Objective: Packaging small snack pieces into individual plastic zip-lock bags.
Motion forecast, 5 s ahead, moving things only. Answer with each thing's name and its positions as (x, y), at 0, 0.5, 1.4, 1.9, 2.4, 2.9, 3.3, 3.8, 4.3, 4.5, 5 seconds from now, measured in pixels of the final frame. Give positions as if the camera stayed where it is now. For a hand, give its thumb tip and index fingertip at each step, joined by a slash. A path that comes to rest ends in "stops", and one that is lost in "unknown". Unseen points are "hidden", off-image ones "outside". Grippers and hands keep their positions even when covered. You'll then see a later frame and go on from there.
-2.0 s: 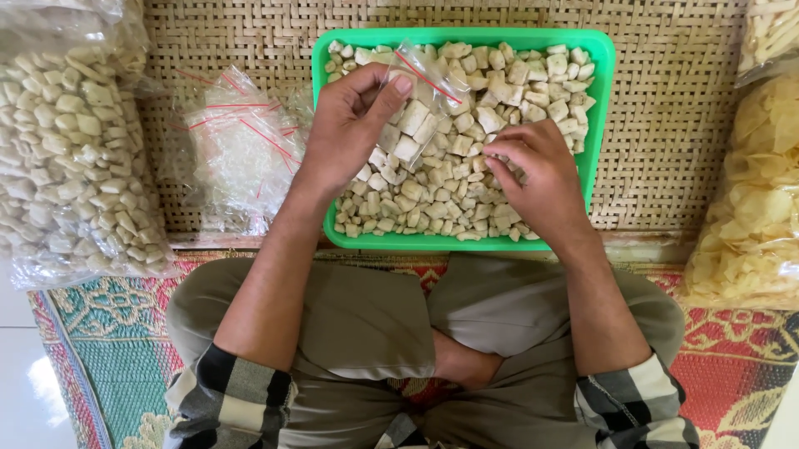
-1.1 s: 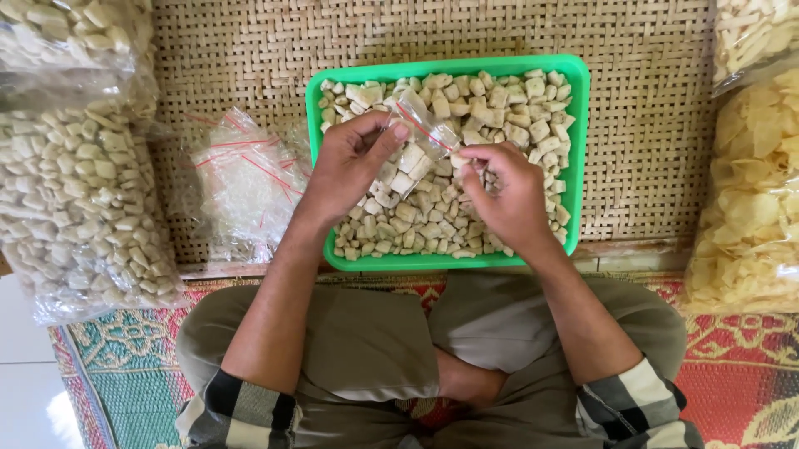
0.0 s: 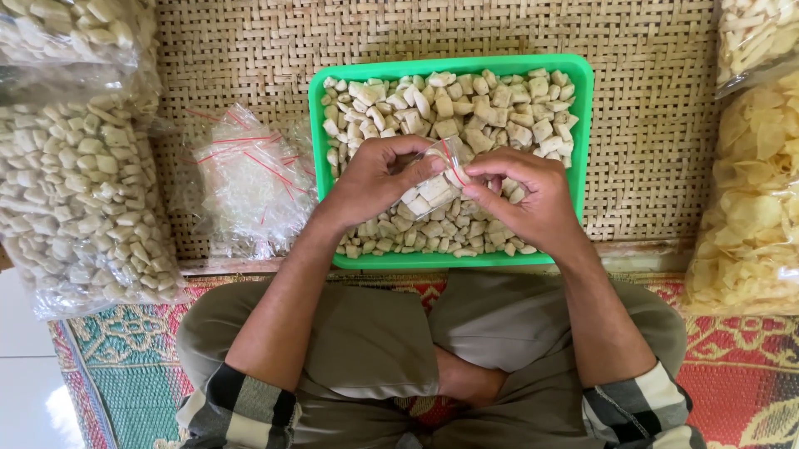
small zip-lock bag filled with snacks: (432, 181) (432, 186) (434, 182) (438, 179) (440, 180) (442, 178) (419, 143) outside outside outside outside
left hand: (435, 165)/(444, 165) (439, 178)/(445, 170) (446, 177)/(452, 167) (455, 189)/(459, 172) (455, 174)/(463, 163) (456, 186)/(457, 165) (440, 165)/(432, 151) (417, 154)/(424, 144) (445, 221)/(466, 201) (444, 214)/(472, 195) (439, 214)/(472, 195)
right hand: (467, 189)/(468, 172) (466, 193)/(467, 183) (469, 190)/(467, 179) (468, 186)/(469, 180) (473, 177)/(470, 154) (480, 169)/(473, 164) (471, 126)/(468, 121) outside outside outside outside

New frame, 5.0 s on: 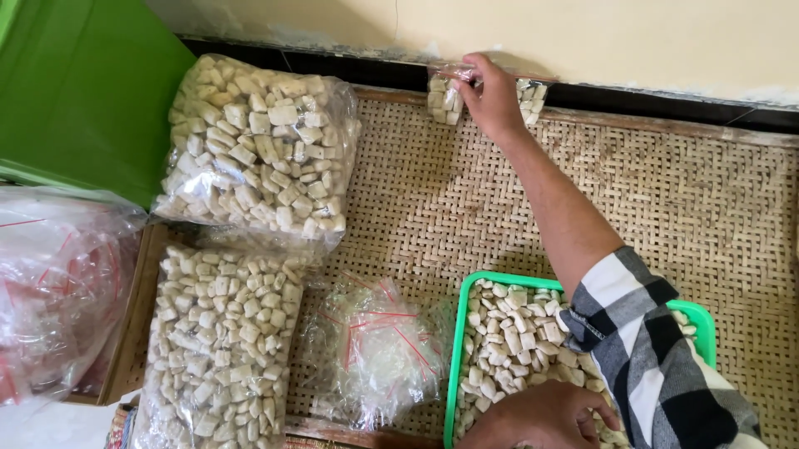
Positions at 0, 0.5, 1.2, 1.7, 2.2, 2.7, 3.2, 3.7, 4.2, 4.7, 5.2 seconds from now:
small zip-lock bag filled with snacks: (449, 95) (447, 86) (452, 83) (492, 216) (492, 216) (492, 216) hidden hidden hidden hidden hidden
clear zip-lock bag with red strip: hidden hidden hidden hidden hidden hidden hidden (467, 412) outside (628, 447) (644, 429)
left hand: outside/(610, 435) outside/(598, 433) outside outside outside (405, 434)/(373, 380) (397, 422)/(386, 381) (417, 427)/(398, 401) outside outside outside
right hand: (458, 84)/(459, 57) (435, 125)/(433, 115) (436, 132)/(435, 122) (459, 171)/(460, 162) outside/(575, 437) outside (436, 415)/(433, 380) (487, 418)/(493, 412) outside outside outside

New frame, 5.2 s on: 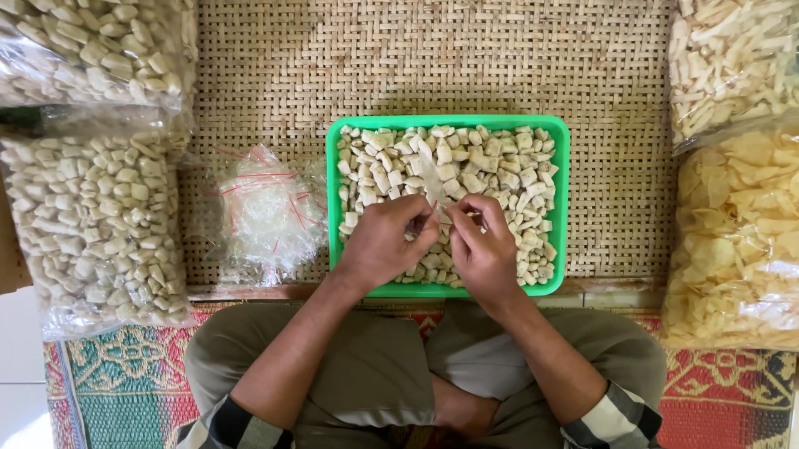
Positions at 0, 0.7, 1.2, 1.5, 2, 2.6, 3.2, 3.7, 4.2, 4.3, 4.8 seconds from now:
clear zip-lock bag with red strip: (431, 177) (425, 197) (451, 183) (448, 189) (435, 211) (430, 235) (394, 202) (412, 205) (419, 209) (421, 215) (440, 187)
pale square snack piece: hidden hidden hidden hidden hidden hidden (469, 184) (473, 166) (435, 201) stops
left hand: (438, 225)/(429, 228) (442, 224)/(433, 234) (410, 190)/(413, 179) (412, 198)/(416, 202) (434, 238)/(417, 154) (439, 255)/(449, 204) (416, 221)/(413, 171) (425, 226)/(424, 171) (432, 227)/(436, 178) (434, 227)/(440, 183) (409, 188)/(405, 145)
right hand: (458, 212)/(445, 211) (447, 211)/(436, 194) (471, 209)/(470, 193) (471, 206)/(462, 194) (461, 222)/(451, 203) (433, 235)/(432, 227) (478, 186)/(476, 172) (473, 174)/(474, 160) (440, 206)/(443, 197) (436, 210)/(433, 202) (470, 209)/(463, 190)

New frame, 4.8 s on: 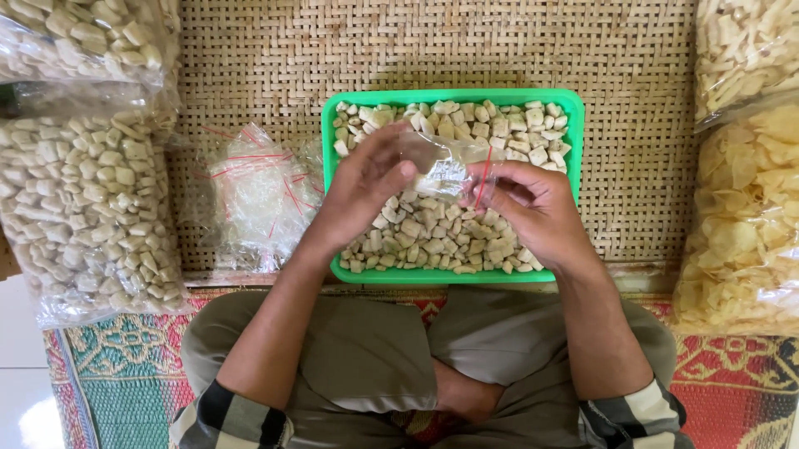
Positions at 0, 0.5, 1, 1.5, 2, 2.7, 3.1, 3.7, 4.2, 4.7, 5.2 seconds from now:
clear zip-lock bag with red strip: (447, 168) (458, 172) (433, 139) (402, 117) (389, 103) (413, 126) (453, 160) (459, 169) stops
pale square snack piece: (439, 182) (430, 182) (401, 160) hidden hidden hidden hidden hidden hidden hidden hidden
pale square snack piece: hidden hidden hidden hidden hidden hidden (505, 164) (470, 180) (458, 178) (455, 170) (441, 166)
left hand: (414, 170)/(410, 122) (434, 190)/(440, 172) (411, 164)/(416, 148) (385, 143)/(388, 131) (369, 132)/(375, 118) (391, 148)/(399, 129) (426, 176)/(434, 160) (433, 182)/(437, 167) stops
right hand: (480, 192)/(472, 172) (483, 194)/(458, 183) (493, 177)/(481, 158) (402, 245)/(381, 231) (404, 217)/(397, 199) (414, 188)/(413, 185) (509, 169)/(515, 157) (479, 189)/(487, 183) (464, 192)/(471, 170) (465, 182)/(471, 168) (468, 176)/(458, 168)

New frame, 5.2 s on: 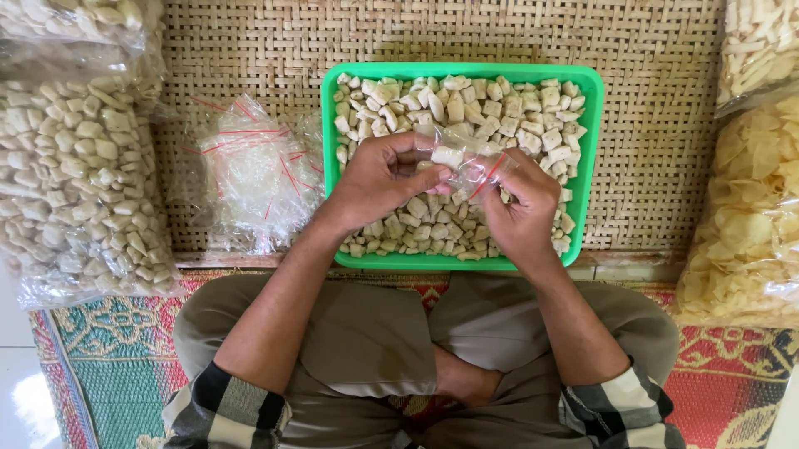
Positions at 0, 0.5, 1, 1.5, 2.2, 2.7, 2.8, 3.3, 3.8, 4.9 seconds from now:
clear zip-lock bag with red strip: (462, 162) (457, 167) (441, 134) (436, 111) (419, 109) (415, 108) (414, 107) (413, 106) (412, 108) (437, 130)
pale square snack piece: hidden hidden (414, 152) (408, 140) (397, 135) hidden hidden hidden hidden (411, 153)
pale square snack piece: (447, 155) (432, 157) (407, 128) (405, 120) (390, 112) (385, 111) (385, 110) (384, 109) (383, 111) (405, 129)
pale square snack piece: hidden hidden hidden hidden hidden hidden hidden hidden (474, 155) (500, 139)
left hand: (442, 177)/(449, 155) (438, 170)/(446, 155) (416, 134)/(424, 121) (362, 98)/(418, 104) (386, 112)/(400, 101) (380, 110)/(394, 100) (380, 110)/(393, 99) (377, 109)/(391, 99) (377, 111)/(389, 100) (406, 129)/(418, 122)
right hand: (476, 166)/(465, 158) (479, 173)/(452, 164) (517, 154)/(516, 129) (491, 160)/(489, 139) (510, 157)/(512, 134) (496, 159)/(491, 144) (490, 159)/(484, 144) (470, 168)/(468, 146) (472, 164)/(472, 143) (505, 155)/(513, 128)

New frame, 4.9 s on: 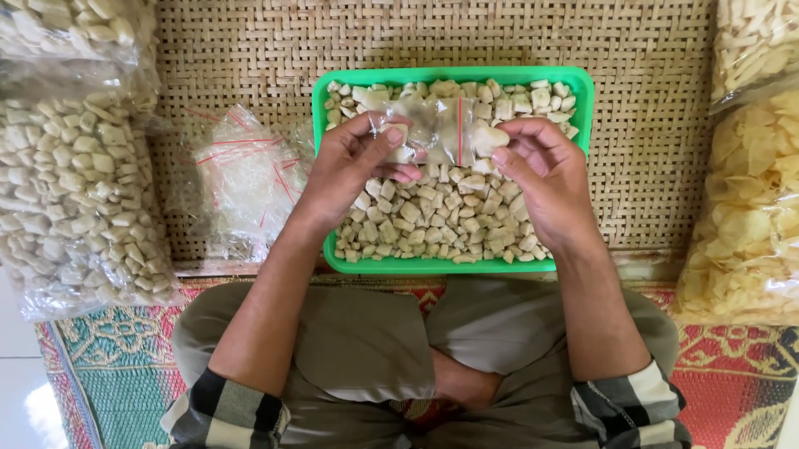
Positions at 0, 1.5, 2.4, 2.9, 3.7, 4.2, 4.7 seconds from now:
clear zip-lock bag with red strip: (427, 131) (431, 161) (431, 165) (427, 167) (434, 164) (435, 164) (439, 155)
pale square snack piece: (402, 155) hidden hidden hidden (407, 177) (414, 177) (413, 168)
pale square snack piece: (396, 131) (399, 160) (404, 162) (401, 165) (406, 155) (405, 154) (410, 145)
pale square snack piece: (491, 138) (449, 155) (450, 157) (439, 153) (432, 148) (435, 155) (441, 142)
left hand: (396, 131)/(409, 124) (430, 169)/(435, 149) (431, 181)/(437, 159) (431, 176)/(438, 160) (404, 138)/(431, 138) (421, 160)/(432, 139) (391, 131)/(429, 123)
right hand: (496, 154)/(504, 127) (466, 166)/(469, 149) (459, 163)/(466, 165) (452, 166)/(453, 171) (450, 167)/(451, 149) (447, 170)/(454, 155) (457, 159)/(457, 149)

